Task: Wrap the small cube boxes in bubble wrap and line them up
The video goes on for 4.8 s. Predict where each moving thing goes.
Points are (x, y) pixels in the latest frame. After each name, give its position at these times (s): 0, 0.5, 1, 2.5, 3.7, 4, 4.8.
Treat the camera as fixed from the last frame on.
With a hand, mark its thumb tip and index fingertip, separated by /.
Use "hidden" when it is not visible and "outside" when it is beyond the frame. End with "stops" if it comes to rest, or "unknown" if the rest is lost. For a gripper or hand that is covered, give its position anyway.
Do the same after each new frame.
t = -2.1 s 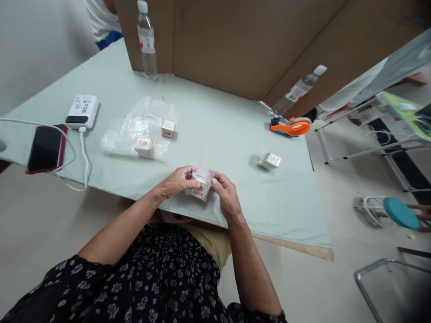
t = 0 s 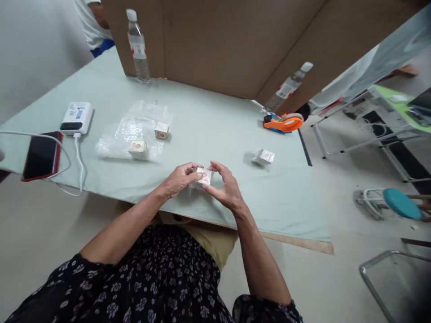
small cube box in bubble wrap: (203, 177) (216, 165) (249, 151) stops
small cube box with red logo: (138, 150) (138, 150) (138, 150) (138, 150) (176, 178) (219, 188) (207, 186)
clear bubble wrap sheet: (126, 144) (126, 144) (126, 144) (136, 141) (156, 181) (203, 186) (203, 181)
left hand: (204, 173)/(203, 170) (220, 162)/(215, 156) (252, 147)/(251, 143) (119, 152)/(121, 125) (163, 214)/(169, 215) (200, 219)/(197, 220) (186, 206)/(182, 206)
right hand: (202, 185)/(208, 162) (229, 183)/(238, 164) (241, 194)/(245, 184) (166, 141)/(163, 141) (178, 184)/(176, 171) (216, 193)/(219, 180) (205, 192)/(204, 178)

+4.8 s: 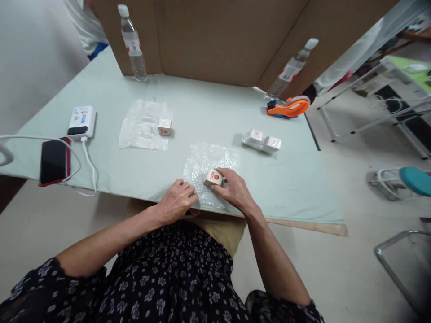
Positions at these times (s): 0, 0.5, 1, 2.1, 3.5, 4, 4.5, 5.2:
clear bubble wrap sheet: (210, 174) (209, 175) (210, 174) (214, 170) (216, 168) (214, 168) (213, 169) (222, 168)
left hand: (196, 200)/(192, 200) (193, 199)/(193, 199) (203, 193)/(202, 194) (207, 181)/(208, 181) (203, 177)/(206, 171) (193, 174)/(192, 168) (193, 176)/(187, 175) (205, 183)/(211, 184)
right hand: (213, 184)/(211, 171) (213, 185)/(209, 171) (213, 185)/(209, 172) (221, 190)/(221, 184) (213, 185)/(209, 182) (216, 186)/(205, 178) (214, 184)/(206, 180) (218, 187)/(209, 183)

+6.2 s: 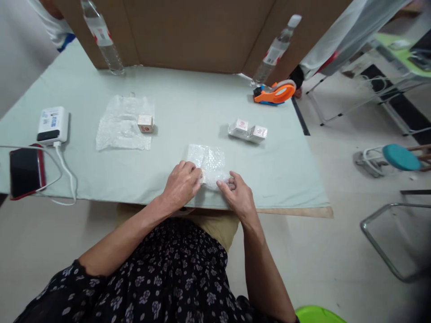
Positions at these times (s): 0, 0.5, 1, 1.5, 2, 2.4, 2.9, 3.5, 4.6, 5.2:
clear bubble wrap sheet: (208, 166) (203, 165) (201, 164) (201, 164) (199, 165) (199, 164) (200, 163) (200, 165) (199, 176) (200, 182)
left hand: (196, 177)/(199, 177) (196, 179)/(199, 179) (197, 178)/(200, 178) (197, 178)/(199, 178) (197, 177)/(200, 178) (195, 179)/(202, 166) (201, 176)/(199, 168) (200, 177)/(204, 167) (197, 177)/(193, 170) (192, 184)/(198, 174)
right hand: (218, 180)/(227, 172) (209, 173)/(218, 162) (207, 171)/(212, 162) (208, 174)/(212, 178) (206, 170)/(206, 174) (203, 180)/(195, 177) (204, 182)/(197, 176) (208, 167)/(201, 165) (201, 172)/(197, 171) (201, 191)/(196, 177)

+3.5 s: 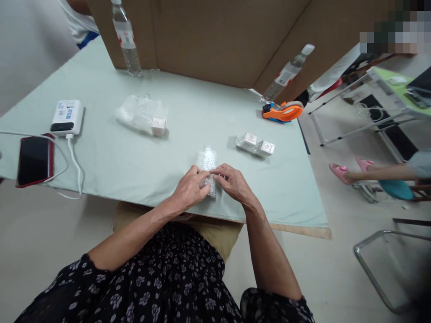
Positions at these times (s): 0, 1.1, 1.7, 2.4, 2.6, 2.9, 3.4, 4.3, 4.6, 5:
small cube box with red logo: (208, 185) (206, 185) (206, 191) (207, 185) (207, 184) (204, 181) (205, 182) (205, 178) stops
clear bubble wrap sheet: (207, 173) (206, 183) (207, 190) (207, 183) (207, 182) (205, 180) stops
left hand: (206, 185)/(211, 176) (203, 185)/(201, 177) (198, 191)/(205, 181) (205, 179)/(202, 180) (204, 177)/(200, 181) (200, 189)/(207, 169) (200, 185)/(207, 169) (202, 171)/(203, 163) stops
right hand: (215, 175)/(208, 172) (209, 180)/(205, 179) (206, 198)/(203, 184) (211, 181)/(205, 176) (206, 188)/(206, 175) (207, 182)/(205, 174) (210, 163)/(209, 165) (209, 168)/(206, 170) (209, 171)/(204, 172) (226, 171)/(222, 163)

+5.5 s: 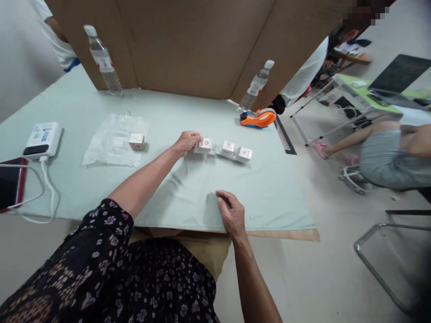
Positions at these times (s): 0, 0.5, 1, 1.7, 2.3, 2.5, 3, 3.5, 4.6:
small cube box with red logo: (137, 142) (137, 142) (137, 142) (152, 155) (152, 188) (152, 189) (147, 187) (151, 193) (146, 193)
clear bubble wrap sheet: (116, 141) (116, 141) (116, 141) (135, 166) (148, 186) (143, 186) (144, 175) (150, 179) (149, 179)
left hand: (202, 139)/(202, 139) (208, 138)/(205, 135) (131, 171)/(136, 158) (143, 193)/(149, 192) (142, 219)/(148, 218) (138, 215)/(143, 215) (143, 187)/(143, 189) (147, 189)/(148, 191) (130, 191)/(129, 190)
right hand: (220, 198)/(217, 193) (220, 198)/(216, 194) (185, 167)/(184, 162) (152, 161)/(154, 150) (153, 193)/(153, 181) (153, 194)/(153, 180) (156, 189)/(160, 187) (160, 190)/(165, 192) (154, 198)/(148, 194)

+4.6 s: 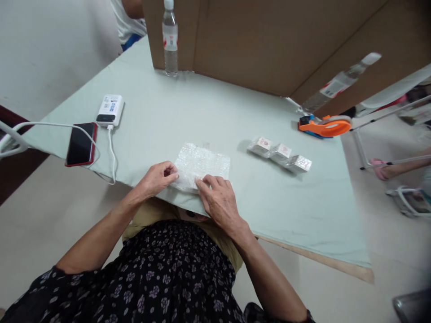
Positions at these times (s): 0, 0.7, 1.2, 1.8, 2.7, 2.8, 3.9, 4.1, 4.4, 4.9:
small cube box with red logo: (197, 182) (197, 184) (207, 185) (209, 187) (206, 188) (206, 188) (207, 183) (205, 186) stops
clear bubble wrap sheet: (201, 169) (205, 167) (214, 171) (215, 175) (206, 171) stops
left hand: (180, 175)/(178, 175) (186, 178)/(180, 179) (195, 185)/(200, 188) (200, 187)/(205, 184) (205, 188)/(209, 185) (205, 189)/(209, 185) (207, 186)/(207, 171) (205, 189)/(206, 170) (204, 190)/(211, 171) (204, 188)/(213, 187)
right hand: (202, 189)/(196, 182) (199, 188)/(196, 185) (213, 195)/(212, 192) (217, 189)/(225, 180) (208, 184)/(212, 167) (207, 184)/(209, 168) (216, 184)/(202, 162) (219, 170)/(210, 156) (214, 165)/(208, 167) (217, 161)/(215, 150)

